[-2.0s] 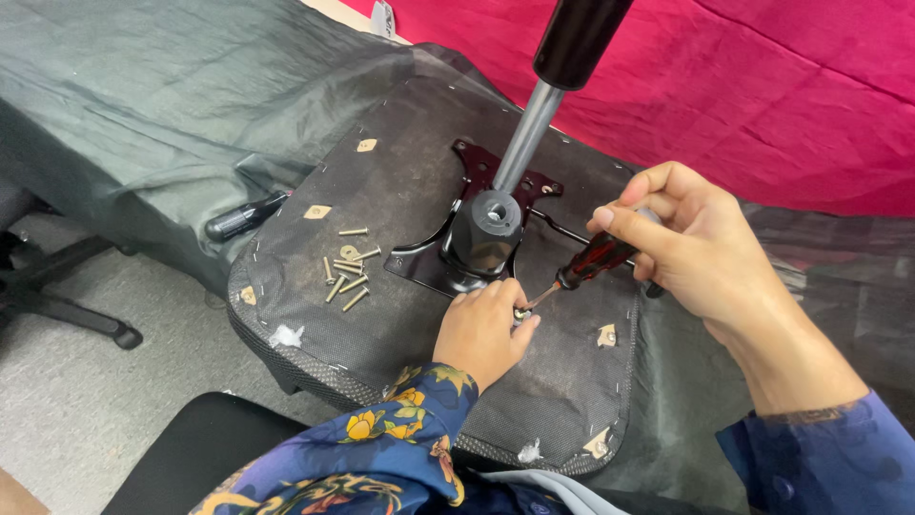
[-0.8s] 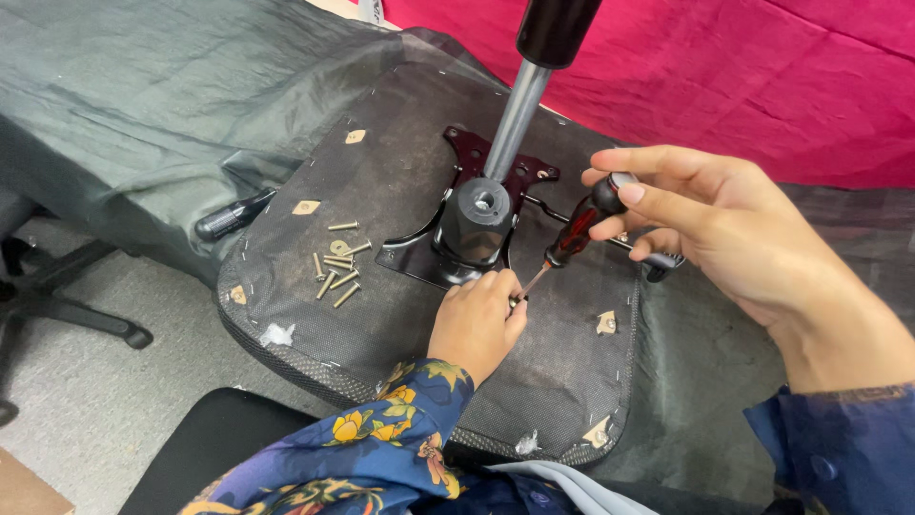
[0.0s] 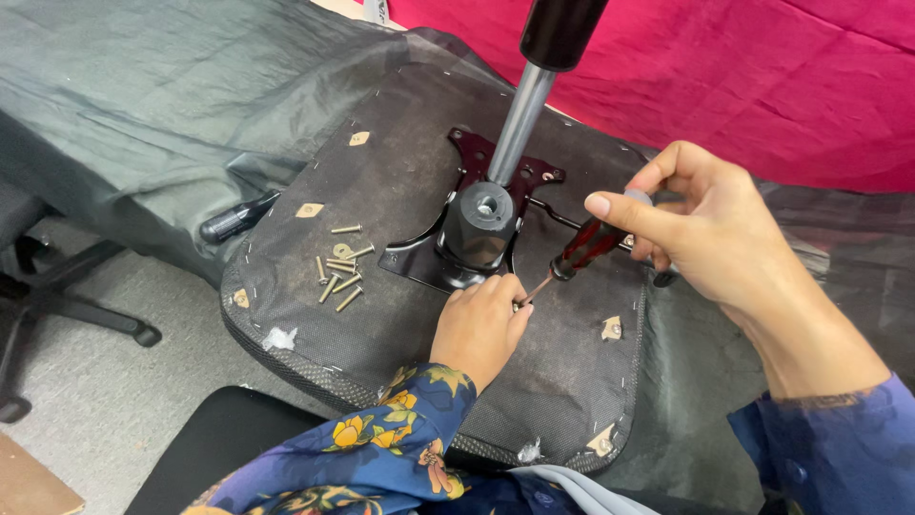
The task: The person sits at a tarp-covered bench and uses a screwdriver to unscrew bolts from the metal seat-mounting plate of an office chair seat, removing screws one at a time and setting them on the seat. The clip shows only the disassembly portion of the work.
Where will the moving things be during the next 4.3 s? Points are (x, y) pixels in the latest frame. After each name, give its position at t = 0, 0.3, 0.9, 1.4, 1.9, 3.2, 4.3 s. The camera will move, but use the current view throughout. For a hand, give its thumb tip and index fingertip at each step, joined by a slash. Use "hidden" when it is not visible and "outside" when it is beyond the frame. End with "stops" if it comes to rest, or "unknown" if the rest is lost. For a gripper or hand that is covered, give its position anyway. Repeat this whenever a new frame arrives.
red and black screwdriver: (583, 248) (583, 233) (586, 242) (582, 238) (579, 240) (496, 271) (437, 267)
left hand: (531, 309)/(518, 302) (527, 309)/(518, 300) (528, 310)/(516, 302) (525, 310)/(517, 304) (516, 320)/(518, 300) (499, 326)/(454, 234) (443, 318)/(432, 285)
right hand: (606, 203)/(632, 195) (634, 194)/(616, 170) (623, 205)/(617, 189) (632, 196)/(610, 175) (606, 196)/(590, 181) (533, 288)/(492, 261) (448, 276)/(425, 267)

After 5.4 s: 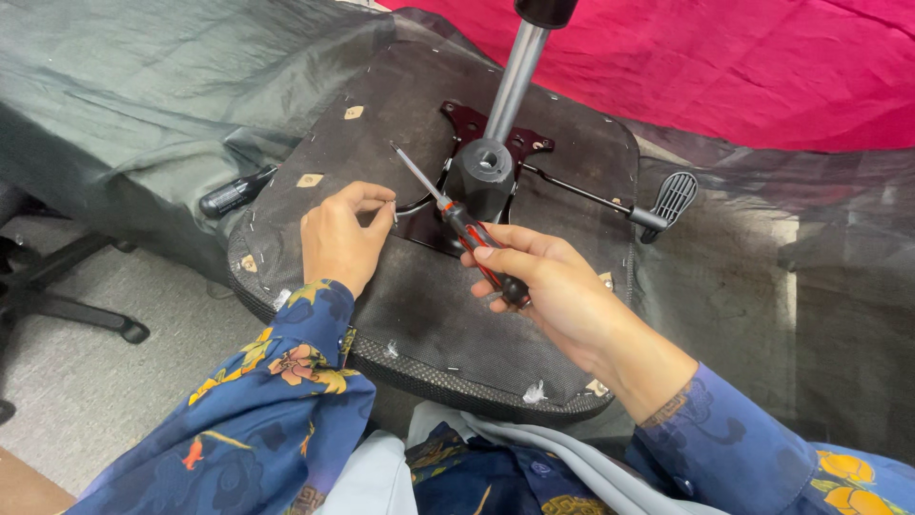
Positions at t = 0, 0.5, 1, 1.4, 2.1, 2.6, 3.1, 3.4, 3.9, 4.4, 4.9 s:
red and black screwdriver: (470, 235) (466, 232) (419, 133) (425, 144) (422, 164) (417, 162) (418, 157) (433, 130) (419, 163) (409, 151) (389, 143)
brass screw: (395, 219) (394, 213) (392, 216) (380, 205) (380, 220) (385, 222) stops
left hand: (389, 206)/(387, 201) (397, 221)/(394, 210) (397, 224)/(389, 218) (384, 209)/(381, 208) (385, 225)/(380, 217) (390, 223)/(380, 220) (395, 229)/(382, 226) (393, 229)/(381, 229) (392, 229)/(379, 227) (390, 232)/(383, 227) (396, 228)/(379, 222)
right hand: (485, 249)/(464, 237) (475, 255)/(475, 215) (423, 96)/(457, 74) (428, 110)/(459, 103) (433, 144)/(460, 122) (430, 141)/(457, 120) (429, 133)/(456, 115) (448, 107)/(467, 75) (411, 140)/(428, 110) (403, 106)/(409, 67) (385, 74)/(348, 19)

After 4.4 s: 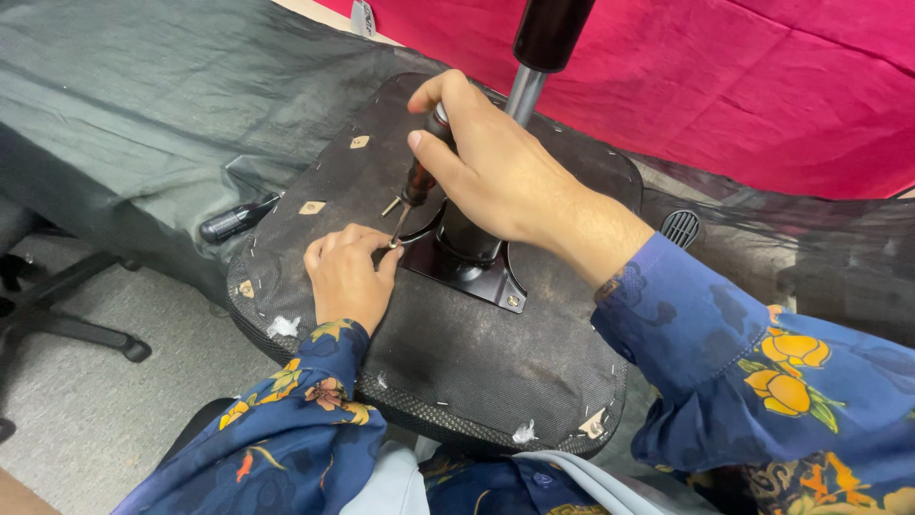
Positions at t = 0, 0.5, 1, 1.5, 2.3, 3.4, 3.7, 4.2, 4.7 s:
red and black screwdriver: (420, 177) (402, 171) (393, 173) (392, 173) (389, 177) (382, 175) stops
right hand: (415, 136)/(421, 100) (400, 108)/(367, 59) (381, 114)/(352, 79) (369, 106)/(350, 91) (357, 115)/(348, 104) (352, 107)/(330, 81) (347, 96)/(316, 69) (358, 114)/(345, 96) (349, 101)/(325, 65)

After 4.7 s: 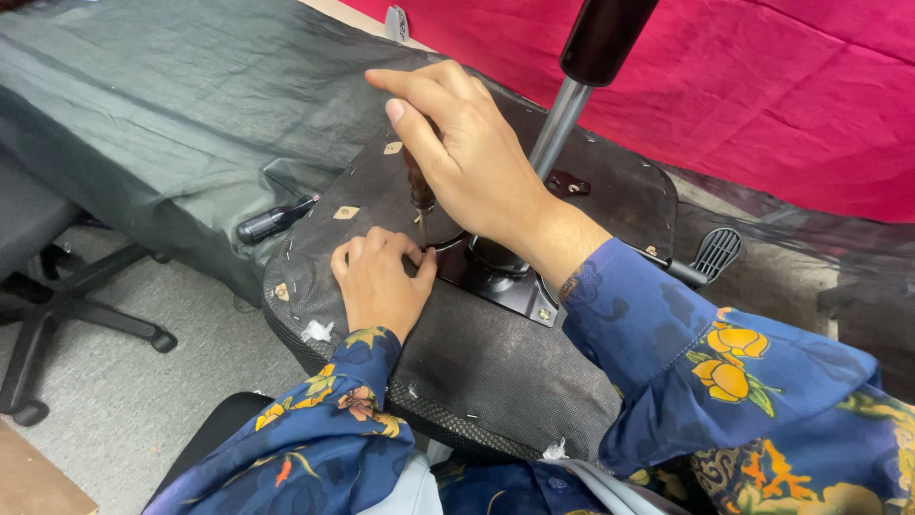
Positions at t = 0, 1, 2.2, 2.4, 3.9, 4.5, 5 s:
right hand: (396, 108)/(374, 72) (402, 115)/(374, 74) (404, 123)/(371, 81) (398, 125)/(375, 85) (408, 121)/(375, 80) (408, 139)/(394, 106) (425, 128)/(413, 80)

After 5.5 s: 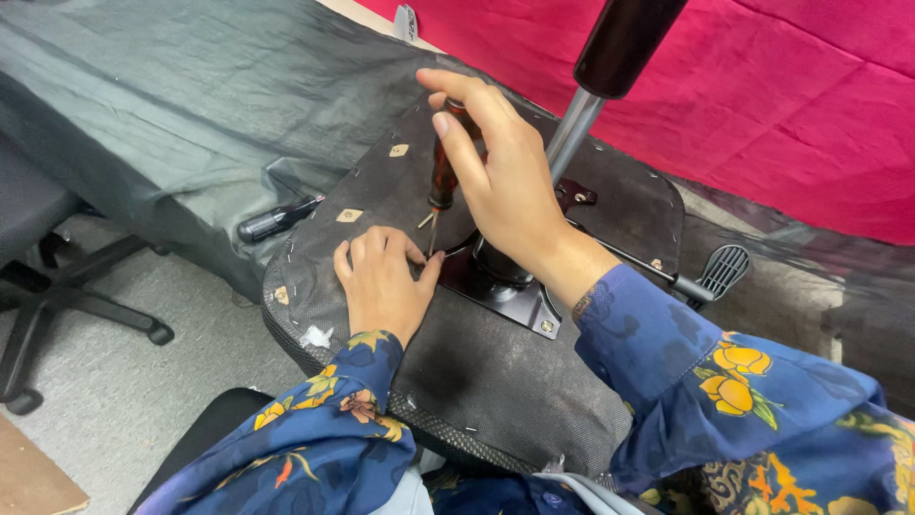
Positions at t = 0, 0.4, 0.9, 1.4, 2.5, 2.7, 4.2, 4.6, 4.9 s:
right hand: (444, 121)/(428, 77) (435, 114)/(406, 82) (418, 133)/(417, 92) (436, 116)/(438, 99) (468, 110)/(458, 101) (458, 126)/(483, 115) (473, 102)/(447, 91) (450, 129)/(480, 123) (480, 115)/(456, 114)

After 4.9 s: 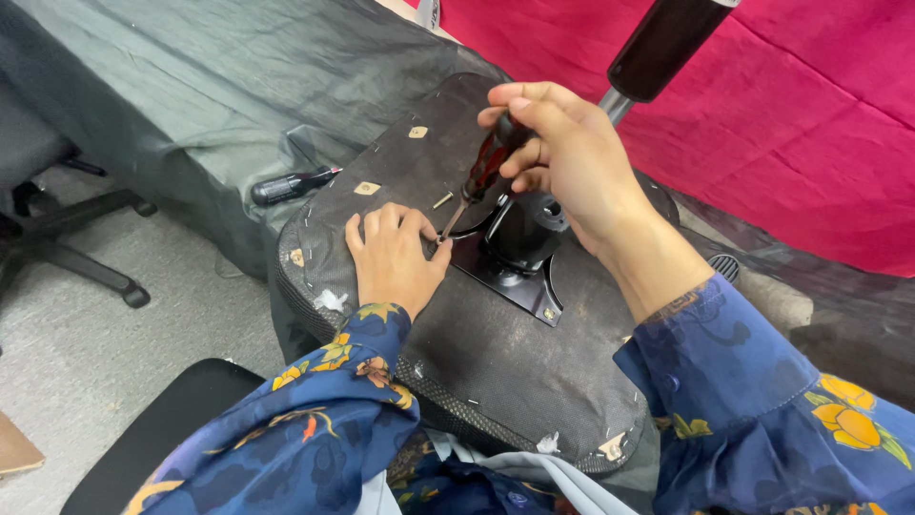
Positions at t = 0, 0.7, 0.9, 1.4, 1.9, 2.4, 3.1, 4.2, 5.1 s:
red and black screwdriver: (485, 169) (485, 167) (482, 164) (486, 166) (488, 175) (494, 172) (500, 170) (503, 183) (497, 185)
right hand: (522, 101)/(495, 98) (531, 99)/(506, 87) (511, 98)/(518, 93) (529, 101)/(511, 87) (502, 111)/(516, 101) (507, 114)/(539, 104) (512, 100)/(514, 95) (522, 125)/(527, 107) (504, 140)/(535, 134)

